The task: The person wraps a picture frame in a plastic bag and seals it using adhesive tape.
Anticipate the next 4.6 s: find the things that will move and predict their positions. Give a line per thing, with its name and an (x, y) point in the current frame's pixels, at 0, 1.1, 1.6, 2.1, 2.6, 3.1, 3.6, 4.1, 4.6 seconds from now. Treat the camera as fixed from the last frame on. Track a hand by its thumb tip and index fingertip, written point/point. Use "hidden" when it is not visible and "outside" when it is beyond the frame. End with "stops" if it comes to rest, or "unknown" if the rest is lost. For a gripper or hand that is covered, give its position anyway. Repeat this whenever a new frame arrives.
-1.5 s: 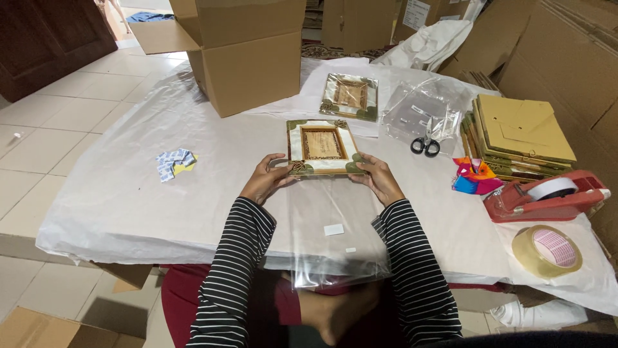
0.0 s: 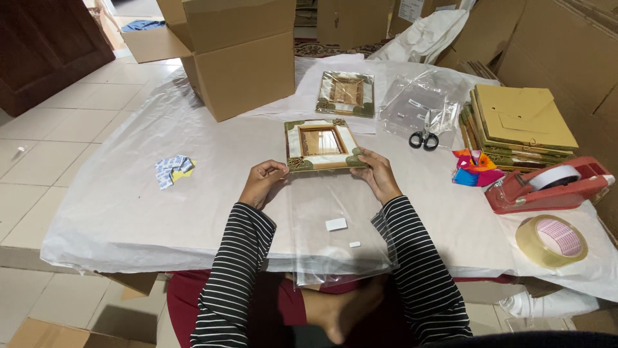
clear plastic bag: (338, 225) (343, 228) (344, 229) (347, 229) (353, 231) (359, 231) (348, 230) stops
left hand: (289, 171)/(287, 168) (290, 178)/(290, 172) (290, 178)/(289, 176) (288, 179)/(287, 172) (293, 187)/(294, 178) (302, 192)/(306, 187) (295, 184)/(296, 182) (292, 177)/(293, 175) (292, 177)/(294, 175)

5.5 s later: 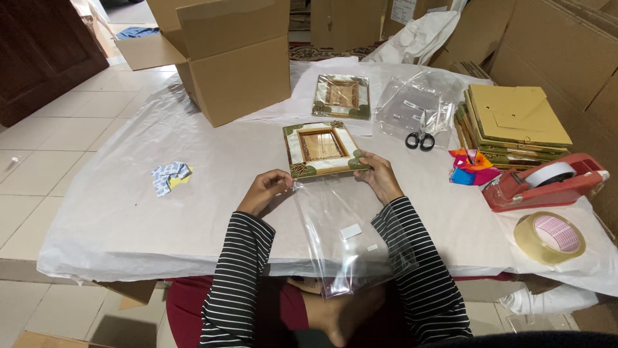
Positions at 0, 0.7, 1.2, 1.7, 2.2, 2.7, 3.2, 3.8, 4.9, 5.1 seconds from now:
clear plastic bag: (351, 232) (353, 233) (352, 233) (352, 234) (353, 234) (354, 234) (352, 235) (348, 239) (336, 233) (335, 232)

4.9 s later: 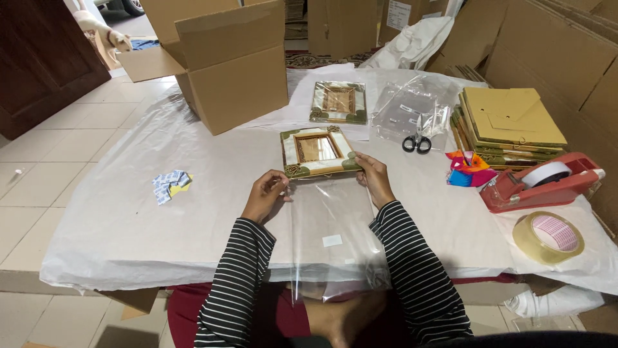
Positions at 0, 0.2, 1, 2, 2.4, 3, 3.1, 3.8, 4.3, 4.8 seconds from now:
right hand: (356, 158)/(355, 154) (357, 156)/(356, 153) (361, 157)/(356, 156) (364, 172)/(361, 159) (365, 170)/(364, 158) (365, 166)/(365, 159) (363, 168)/(361, 164) (359, 181)/(357, 180) (359, 177)/(357, 176) (359, 176)/(359, 176)

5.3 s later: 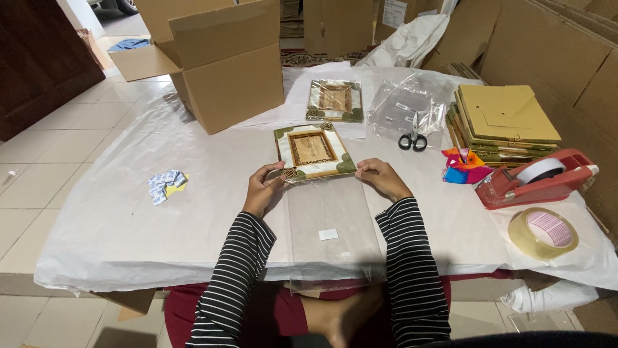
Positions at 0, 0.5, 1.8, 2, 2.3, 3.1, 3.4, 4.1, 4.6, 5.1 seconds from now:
left hand: (286, 176)/(283, 166) (286, 175)/(283, 166) (285, 175)/(282, 166) (285, 175)/(281, 166) (286, 175)/(282, 166) (283, 175)/(271, 161) (283, 175)/(276, 161) (290, 169)/(290, 161) stops

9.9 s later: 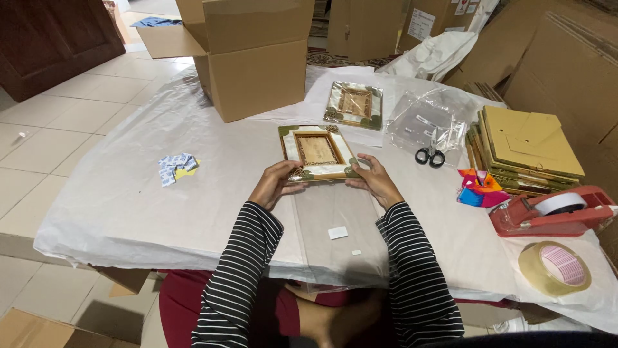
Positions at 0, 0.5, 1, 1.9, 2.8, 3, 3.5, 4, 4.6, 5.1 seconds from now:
clear plastic bag: (339, 231) (343, 229) (344, 229) (341, 231) (330, 233) (328, 233) (335, 236) (323, 232) (318, 232) (327, 231)
left hand: (295, 165)/(302, 163) (307, 187)/(310, 175) (301, 179)/(301, 173) (299, 176)/(296, 169) (289, 173)/(282, 161) (291, 172)/(283, 161) (298, 179)/(287, 166) (295, 170)/(280, 158) (290, 161)/(279, 158) (298, 165)/(293, 164)
right hand: (353, 164)/(358, 155) (354, 163)/(358, 153) (354, 163)/(358, 153) (352, 167)/(352, 168) (355, 165)/(356, 158) (355, 166)/(357, 158) (354, 166)/(357, 155) (354, 167)/(354, 156) (355, 180)/(355, 156) (351, 173)/(351, 155)

